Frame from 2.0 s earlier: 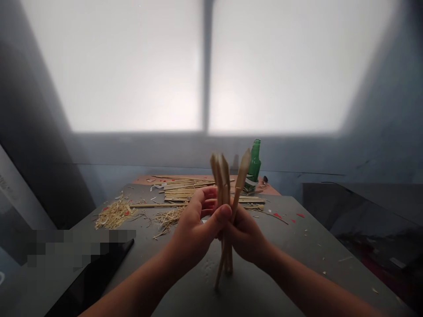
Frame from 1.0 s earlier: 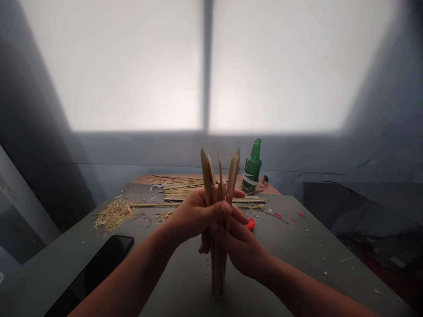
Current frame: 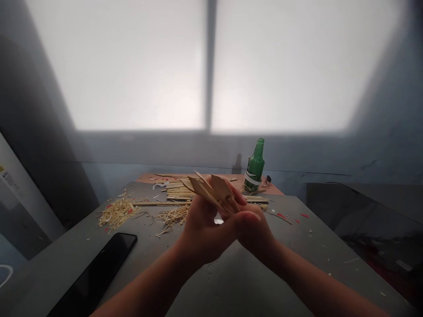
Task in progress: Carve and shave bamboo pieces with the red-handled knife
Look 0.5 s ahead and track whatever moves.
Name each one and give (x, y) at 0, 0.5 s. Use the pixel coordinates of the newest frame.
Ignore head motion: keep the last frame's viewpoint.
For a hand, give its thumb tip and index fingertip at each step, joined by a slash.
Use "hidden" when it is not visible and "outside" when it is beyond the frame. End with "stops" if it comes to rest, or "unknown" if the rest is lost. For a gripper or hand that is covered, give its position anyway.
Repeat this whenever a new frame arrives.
bundle of pointed bamboo sticks: (223, 201) (206, 203)
left hand: (264, 216)/(240, 204) (224, 184)/(205, 207)

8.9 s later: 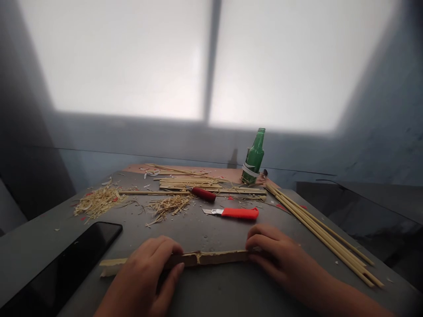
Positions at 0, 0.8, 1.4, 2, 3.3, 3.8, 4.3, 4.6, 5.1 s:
split bamboo half-pipe: (198, 258) (198, 259) (197, 254) (197, 255) (192, 260) (193, 264) (192, 264) (193, 267) (191, 258)
left hand: (179, 263)/(182, 262) (179, 265)/(183, 262) (174, 269)/(181, 252) (173, 269)/(180, 248) (161, 273)/(180, 260) (179, 268)/(183, 262) (176, 267)/(181, 271) (174, 273)/(182, 269) (171, 266)/(177, 256)
right hand: (253, 251)/(250, 258) (255, 252)/(251, 261) (264, 228)/(249, 220) (273, 210)/(268, 211) (272, 253)/(268, 247) (267, 247)/(267, 251) (272, 251)/(277, 254) (272, 253)/(273, 252) (271, 233)/(275, 235)

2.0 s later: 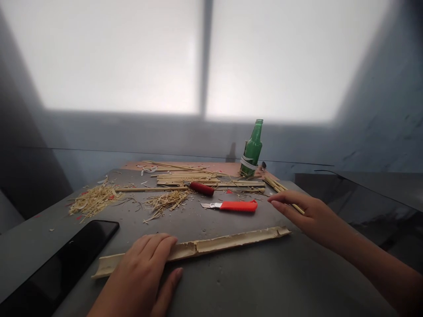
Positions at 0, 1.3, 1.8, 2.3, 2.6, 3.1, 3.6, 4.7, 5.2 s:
split bamboo half-pipe: (196, 248) (191, 254) (192, 258) (192, 258) (193, 261) (190, 252) (189, 257) (191, 254) (192, 259)
left hand: (172, 263)/(179, 242) (159, 267)/(179, 254) (178, 262)/(182, 256) (175, 262)/(180, 265) (173, 267)/(181, 263) (170, 261)/(176, 250) (159, 270)/(163, 272) (157, 275)/(170, 270) (160, 272)/(167, 275)
right hand: (272, 201)/(267, 203) (272, 243)/(267, 238) (267, 238)/(267, 242) (271, 242)/(276, 244) (272, 244)/(272, 242) (270, 224)/(274, 226) (269, 230)/(263, 220) (270, 222)/(259, 191) (266, 220)/(280, 233)

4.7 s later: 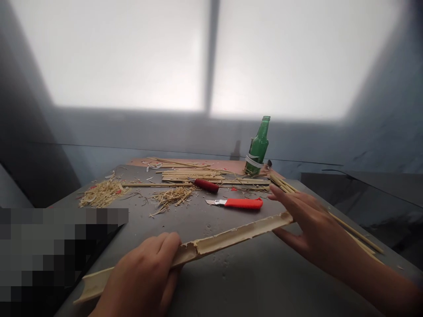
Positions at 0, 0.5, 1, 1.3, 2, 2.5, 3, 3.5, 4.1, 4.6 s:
split bamboo half-pipe: (196, 248) (198, 253) (201, 243) (202, 241) (198, 238) (194, 237) (194, 233) stops
left hand: (163, 266)/(176, 263) (166, 263)/(173, 267) (162, 250)/(156, 261) (164, 249)/(160, 261) (180, 245)/(164, 255) (174, 243)/(163, 251) (172, 247)/(182, 243) (179, 252)/(183, 256) (168, 201)/(169, 210) (170, 188)/(174, 194)
right hand: (277, 219)/(266, 188) (273, 217)/(286, 231) unknown

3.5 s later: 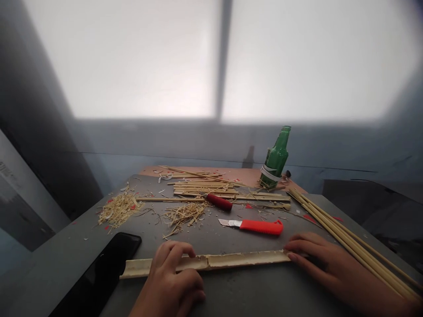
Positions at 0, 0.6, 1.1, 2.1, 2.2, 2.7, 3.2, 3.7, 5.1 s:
split bamboo half-pipe: (208, 262) (207, 262) (207, 262) (225, 252) (228, 248) (222, 248) (222, 247) (222, 248) (223, 256)
carving knife with dark red handle: (218, 202) (218, 202) (218, 202) (218, 202) (218, 202) (218, 202) (215, 199) (219, 198) (232, 222)
left hand: (193, 284)/(197, 290) (181, 232)/(182, 240) (182, 214)/(186, 218) (175, 268)/(167, 282) (178, 268)/(169, 282) (187, 262)/(185, 273) (189, 260)/(189, 270) (190, 261)/(189, 271) (190, 274)/(193, 285)
right hand: (286, 253)/(283, 257) (295, 252)/(288, 251) (298, 250)/(292, 250) (299, 228)/(287, 217) (295, 222)/(285, 212) (253, 206)/(243, 199) (214, 203)/(214, 195) (215, 200)/(215, 193) (233, 185)/(231, 216)

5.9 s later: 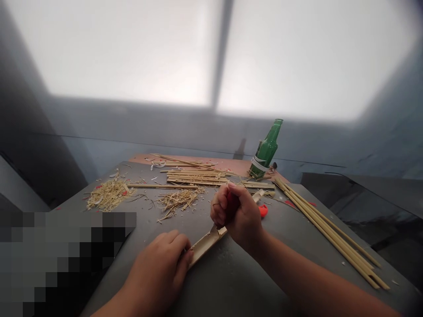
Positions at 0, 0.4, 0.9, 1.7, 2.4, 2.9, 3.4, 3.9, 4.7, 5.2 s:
carving knife with dark red handle: (229, 207) (229, 208) (226, 211) (224, 212) (223, 213) (222, 215) (242, 220) (257, 233) (253, 236) (252, 237)
left hand: (187, 250)/(188, 261) (186, 250)/(187, 260) (185, 250)/(185, 261) (179, 253)/(183, 263) (176, 253)/(182, 265) (182, 249)/(184, 258) (176, 255)/(189, 253) (177, 257)/(194, 248) stops
right hand: (226, 183)/(225, 206) (224, 184)/(224, 206) (220, 189)/(222, 210) (219, 188)/(220, 211) (217, 188)/(220, 211) (207, 189)/(217, 202) (234, 207)/(238, 212) (248, 231)/(254, 225) (244, 233)/(249, 229) (242, 233)/(248, 230)

